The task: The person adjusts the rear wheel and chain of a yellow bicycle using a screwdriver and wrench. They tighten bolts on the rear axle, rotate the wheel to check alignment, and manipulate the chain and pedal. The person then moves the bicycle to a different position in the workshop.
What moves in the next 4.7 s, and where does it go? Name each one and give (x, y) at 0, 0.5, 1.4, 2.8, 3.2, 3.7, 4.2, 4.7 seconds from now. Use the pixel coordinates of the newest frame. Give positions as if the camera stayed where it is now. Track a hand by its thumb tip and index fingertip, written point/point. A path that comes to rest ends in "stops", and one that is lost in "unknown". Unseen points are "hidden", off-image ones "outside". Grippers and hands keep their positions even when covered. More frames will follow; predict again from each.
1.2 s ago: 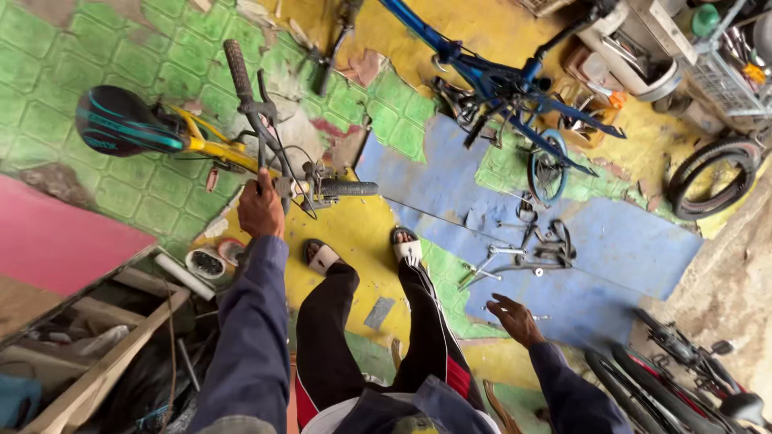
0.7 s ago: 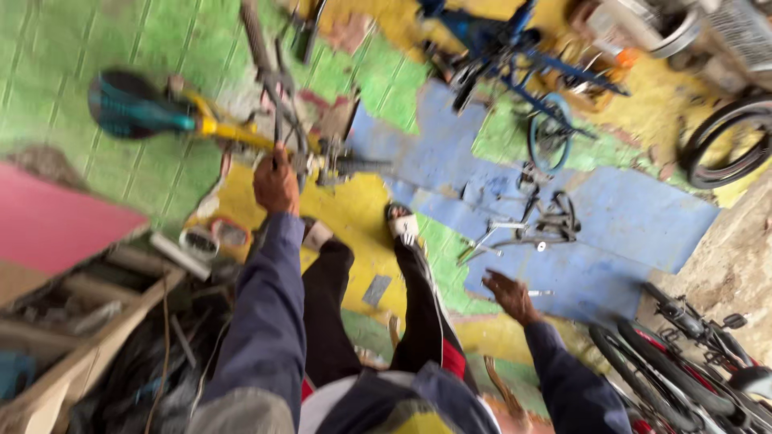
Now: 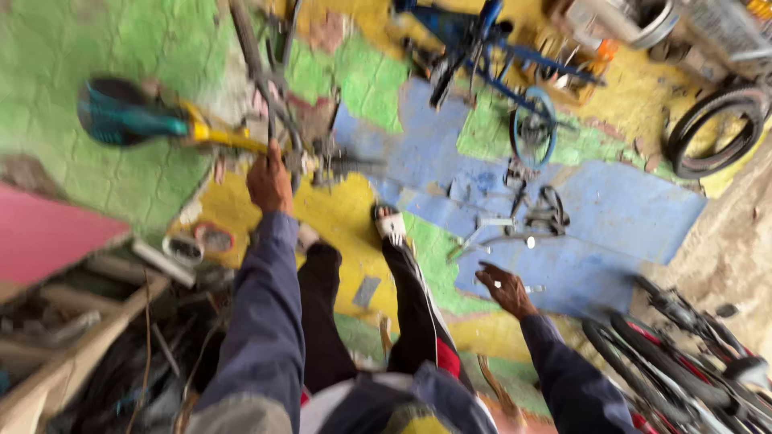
small yellow bicycle with black and teal saddle: (234, 140) (247, 146) (334, 179) (432, 189) (504, 204) (603, 229) (687, 246) outside
left hand: (277, 131)/(276, 146) (286, 155)/(288, 178) (374, 211)/(370, 223) (369, 202)/(336, 165) (432, 230)/(414, 192) (502, 243)/(493, 211) (685, 251)/(700, 221) outside
right hand: (475, 271)/(478, 259) (470, 282)/(473, 273) (378, 228)/(384, 215) (462, 224)/(462, 223) (550, 229)/(556, 226) (657, 253)/(668, 242) (735, 261)/(739, 255) outside

